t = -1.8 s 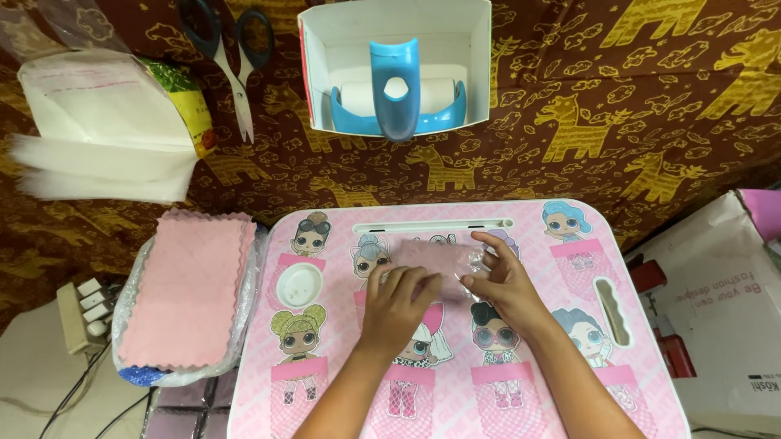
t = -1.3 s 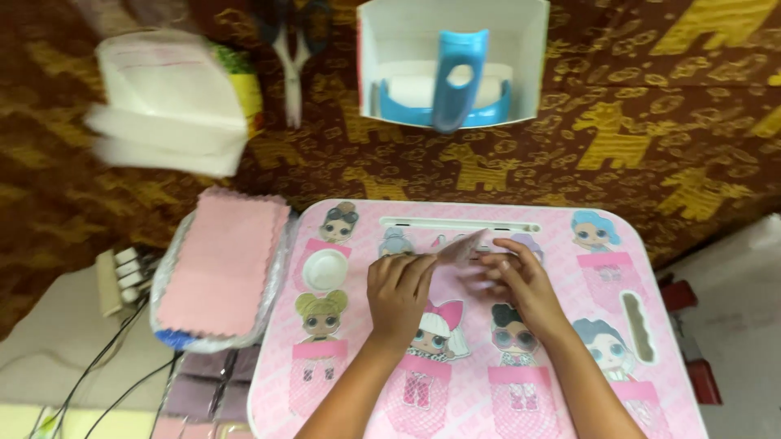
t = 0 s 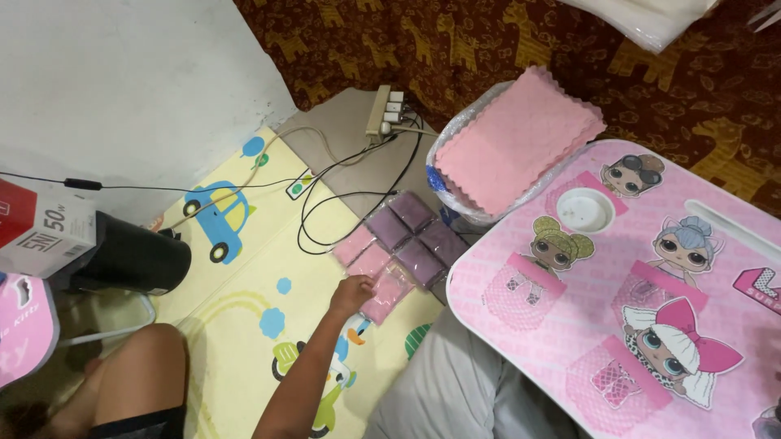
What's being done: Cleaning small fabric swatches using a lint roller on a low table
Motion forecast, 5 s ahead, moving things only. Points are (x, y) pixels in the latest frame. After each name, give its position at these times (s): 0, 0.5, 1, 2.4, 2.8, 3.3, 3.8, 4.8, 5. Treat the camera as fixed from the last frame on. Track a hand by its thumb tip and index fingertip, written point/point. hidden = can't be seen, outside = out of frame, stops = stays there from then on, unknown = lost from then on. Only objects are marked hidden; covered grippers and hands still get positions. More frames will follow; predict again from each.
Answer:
pink and gray scalloped fabric swatch: (519, 140) (519, 140) (519, 140) (527, 135) (639, 308) (700, 369) (710, 381) (742, 370) (742, 370)
left hand: (375, 294)/(376, 285) (381, 288)/(378, 275) (392, 288)/(389, 275) (467, 157)/(466, 152) (599, 254)/(612, 229) (750, 307)/(780, 287) (707, 332)/(742, 306) (711, 314)/(738, 301) (712, 309)/(740, 294)

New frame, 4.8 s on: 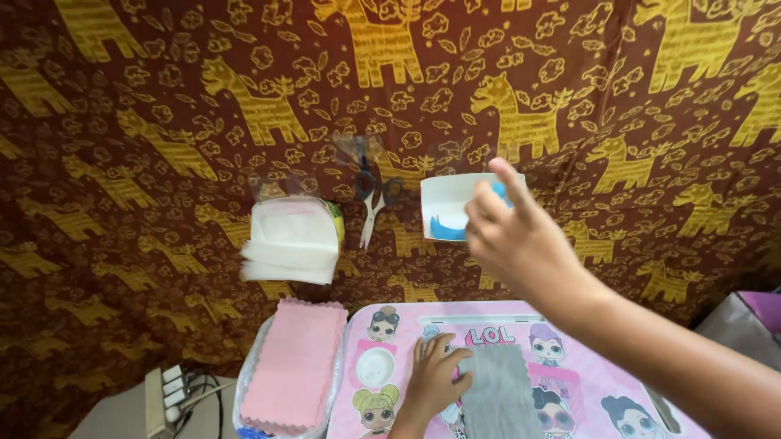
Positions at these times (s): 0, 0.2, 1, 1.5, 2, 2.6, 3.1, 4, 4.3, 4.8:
blue lint roller: (470, 217) (500, 195) outside (477, 359) outside (523, 401) (515, 430) outside (477, 359) outside
left hand: (468, 374)/(471, 357) (466, 371)/(468, 352) (465, 369)/(468, 352) (434, 350)/(446, 328) (466, 369)/(467, 348) (460, 364)/(460, 347) (454, 358)/(458, 344) (451, 359)/(457, 348) (434, 343)/(443, 332) (460, 366)/(460, 353)
right hand: (502, 236)/(485, 221) (530, 216)/(532, 202) outside (493, 376)/(483, 368) outside (536, 428)/(526, 415) outside outside (494, 374)/(482, 367) outside

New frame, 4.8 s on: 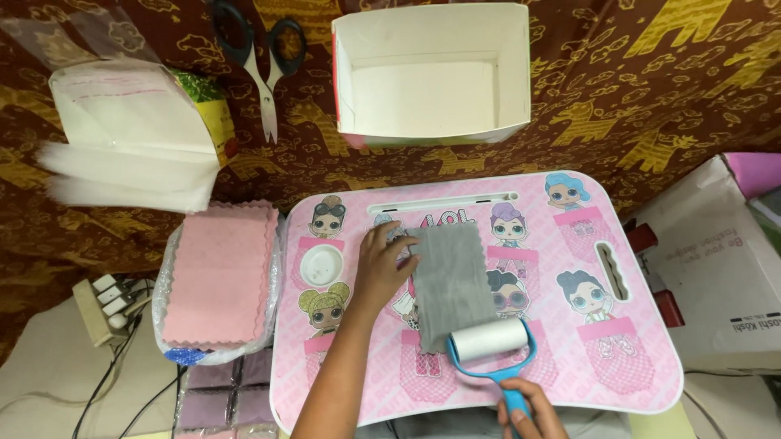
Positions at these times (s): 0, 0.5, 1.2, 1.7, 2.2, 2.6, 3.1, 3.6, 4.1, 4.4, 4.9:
blue lint roller: (493, 356) (467, 235) (458, 284) (470, 309) (466, 264) (480, 294) (462, 311) (488, 342) (428, 242) (450, 274) (478, 300)
left hand: (417, 256)/(416, 242) (413, 256)/(412, 243) (402, 242)/(405, 231) (408, 251)/(411, 235) (410, 252)/(410, 237) (412, 252)/(409, 238) (407, 248)/(409, 238) (412, 251)/(409, 238) (386, 235)/(395, 223) (395, 246)/(407, 227) (411, 254)/(413, 238)
right hand: (510, 408)/(502, 383) (474, 264)/(466, 250) (478, 311)/(465, 301) (495, 344)/(479, 329) (476, 295)/(469, 282) (495, 327)/(482, 320) (495, 330)/(476, 326) (517, 376)/(503, 365) (445, 267)/(435, 254) (472, 305)/(460, 293) (488, 334)/(480, 318)

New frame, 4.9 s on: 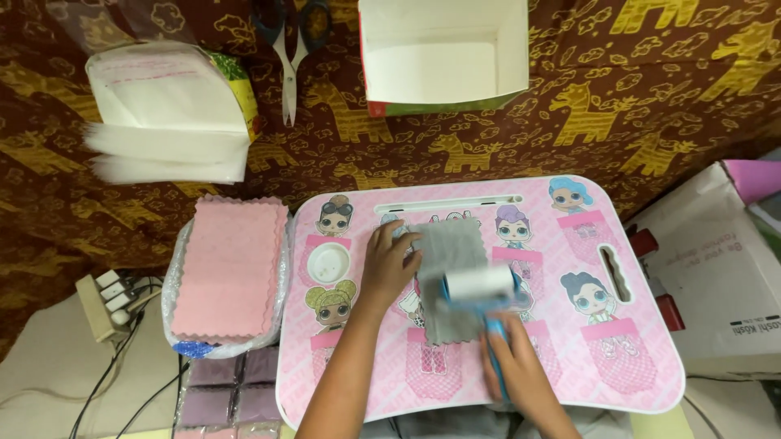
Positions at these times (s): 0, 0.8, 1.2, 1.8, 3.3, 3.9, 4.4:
blue lint roller: (484, 299) (500, 332) (427, 232) (492, 337) (473, 313) (439, 238) (498, 330)
left hand: (418, 253)/(420, 237) (416, 250)/(417, 236) (385, 236)/(395, 213) (419, 254)/(420, 239) (418, 251)/(419, 235) (393, 238)/(401, 214) (421, 254)/(423, 236)
right hand: (494, 332)/(486, 316) (525, 368)/(510, 358) (448, 252)/(436, 242) (506, 383)/(492, 364) (506, 332)/(489, 331) (452, 262)/(443, 254) (518, 369)/(505, 353)

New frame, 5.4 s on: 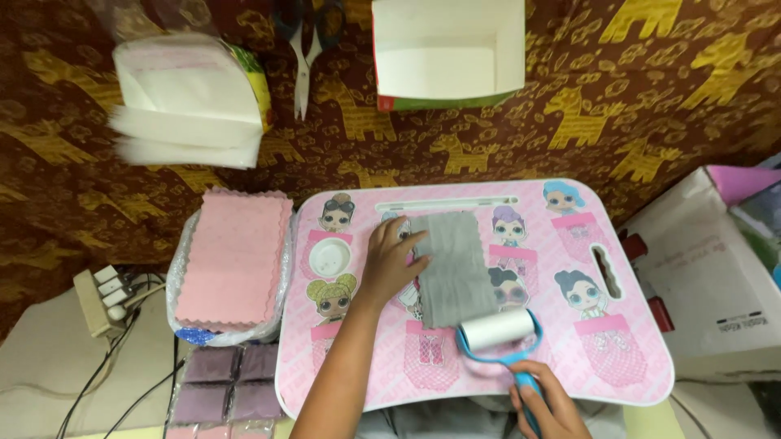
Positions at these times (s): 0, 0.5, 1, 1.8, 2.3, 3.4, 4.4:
pink and gray scalloped fabric swatch: (454, 268) (454, 268) (454, 268) (458, 276) (454, 276) (461, 300) (460, 301)
blue lint roller: (503, 345) (546, 88) (449, 67) (448, 76) stops
left hand: (428, 258)/(425, 234) (433, 271)/(430, 248) (420, 251)/(419, 230) (421, 246)/(415, 223) (415, 226)/(411, 229) (433, 336)/(434, 332) (419, 332)/(432, 326)
right hand: (522, 382)/(512, 366) (580, 234)/(617, 169) (473, 122)/(443, 110) (481, 235)/(476, 222) (482, 221)/(476, 218) (512, 330)/(508, 324) (507, 351)/(499, 348)

